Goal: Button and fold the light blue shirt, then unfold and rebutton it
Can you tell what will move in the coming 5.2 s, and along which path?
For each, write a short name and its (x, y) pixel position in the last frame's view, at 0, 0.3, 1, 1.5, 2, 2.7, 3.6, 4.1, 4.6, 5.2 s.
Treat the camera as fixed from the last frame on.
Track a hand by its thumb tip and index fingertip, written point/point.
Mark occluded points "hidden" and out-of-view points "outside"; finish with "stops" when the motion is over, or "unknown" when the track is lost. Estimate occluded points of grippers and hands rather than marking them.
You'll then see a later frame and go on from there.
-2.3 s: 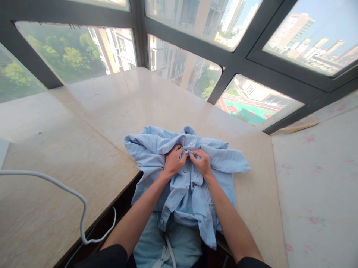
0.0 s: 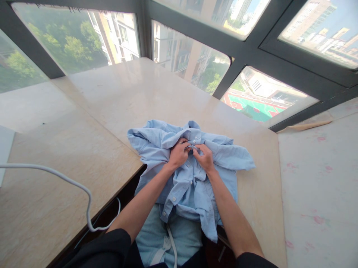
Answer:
left hand: (189, 148)/(193, 147) (190, 148)/(193, 147) (189, 148)/(192, 148) (190, 148)/(191, 149) (190, 149)/(192, 148) (191, 148)/(192, 148) (183, 140)/(185, 140) (163, 120)/(165, 123) (194, 138)/(189, 122) (179, 173)/(185, 158)
right hand: (194, 149)/(192, 149) (195, 149)/(192, 145) (196, 150)/(189, 147) (194, 150)/(190, 145) (194, 149)/(190, 145) (195, 148)/(191, 146) (205, 145)/(202, 143) (254, 140)/(259, 144) (239, 146)/(239, 143) (209, 189)/(214, 169)

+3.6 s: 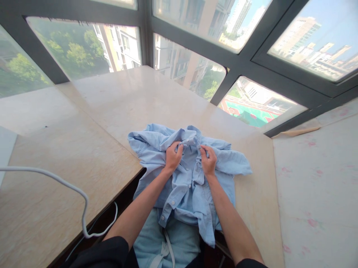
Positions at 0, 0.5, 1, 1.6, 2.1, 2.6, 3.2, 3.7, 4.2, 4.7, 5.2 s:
light blue shirt: (188, 176) (191, 177) (191, 177) (189, 175) (195, 157) (190, 156) (186, 155) (178, 149) (169, 59) (134, 120) (136, 120)
left hand: (182, 144)/(184, 144) (163, 125)/(164, 128) (192, 142)/(188, 127) (178, 176)/(184, 161) (141, 107)/(140, 101) unknown
right hand: (203, 149)/(200, 147) (249, 145)/(254, 149) (235, 150)/(235, 147) (207, 193)/(212, 173) (282, 170)/(283, 165) (286, 182)/(307, 177) (195, 168)/(192, 142) (196, 145)/(191, 145) outside (164, 147)/(162, 142) (191, 157)/(190, 157)

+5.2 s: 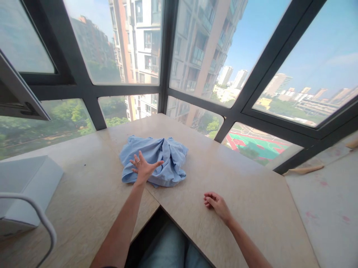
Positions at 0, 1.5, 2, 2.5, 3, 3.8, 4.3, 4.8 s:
light blue shirt: (157, 159) hidden (166, 167) (166, 167) (166, 167) (166, 167) (166, 167) (163, 171)
right hand: (205, 196)/(204, 196) (209, 200)/(205, 198) (241, 218)/(235, 216) (248, 222)/(242, 219) (248, 223)/(242, 219) (246, 223)/(241, 220) stops

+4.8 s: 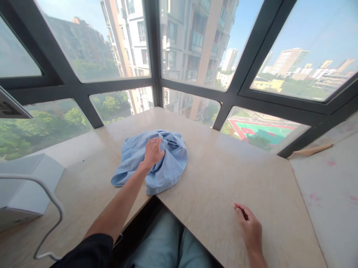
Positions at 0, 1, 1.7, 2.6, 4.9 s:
light blue shirt: (153, 162) (170, 179) (176, 186) (194, 185) (246, 162)
left hand: (162, 150)/(162, 139) (208, 189)/(202, 186) (143, 186)/(132, 178) (163, 159)/(162, 165) (155, 39)/(149, 46)
right hand: (237, 209)/(235, 206) (228, 201)/(228, 199) (187, 150)/(185, 141) (253, 175)/(246, 169) outside

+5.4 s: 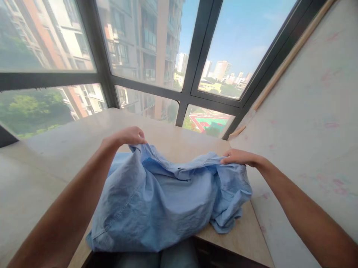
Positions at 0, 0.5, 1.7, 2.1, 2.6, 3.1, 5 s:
light blue shirt: (171, 201) (171, 201) (171, 198) (172, 198) (167, 179) (167, 180) (169, 175)
left hand: (144, 142)/(142, 142) (157, 143)/(159, 137) unknown
right hand: (221, 162)/(227, 163) (203, 160)/(205, 161) (224, 177)/(212, 166) (224, 171)/(218, 169) (239, 138)/(238, 132) (212, 175)/(206, 165) (210, 203)/(215, 187)

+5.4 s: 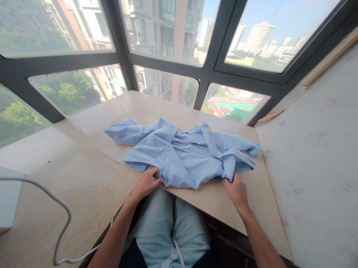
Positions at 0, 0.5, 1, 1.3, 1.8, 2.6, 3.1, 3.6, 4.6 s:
light blue shirt: (183, 156) (185, 156) (186, 174) (185, 171) (181, 158) (184, 161) (184, 161) (181, 159) (186, 157)
left hand: (164, 179)/(155, 179) (140, 168)/(137, 173) (148, 146)/(149, 147) (150, 130)/(150, 122) (149, 110)/(150, 112) (154, 130)/(147, 126) (150, 138)/(141, 135) (140, 135)/(137, 132) (144, 167)/(149, 165)
right hand: (224, 176)/(225, 174) (251, 198)/(244, 195) (223, 161)/(219, 157) (215, 144)/(212, 133) (218, 121)/(217, 123) (202, 144)/(203, 137) (206, 156)/(211, 150) (203, 172)/(211, 162) (210, 204)/(211, 182)

